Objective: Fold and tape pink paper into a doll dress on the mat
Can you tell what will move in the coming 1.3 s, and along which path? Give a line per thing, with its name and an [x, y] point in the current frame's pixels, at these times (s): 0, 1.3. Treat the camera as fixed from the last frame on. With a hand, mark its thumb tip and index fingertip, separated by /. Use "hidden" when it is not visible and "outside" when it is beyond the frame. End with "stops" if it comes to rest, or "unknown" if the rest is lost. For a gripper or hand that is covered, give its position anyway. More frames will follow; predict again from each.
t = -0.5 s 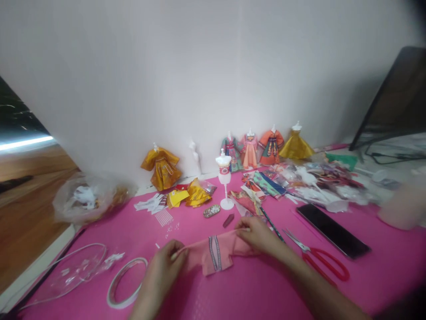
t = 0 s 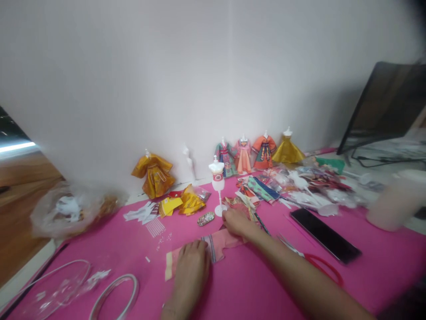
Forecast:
right hand: [222, 223]/[223, 216] [341, 242]/[344, 242]

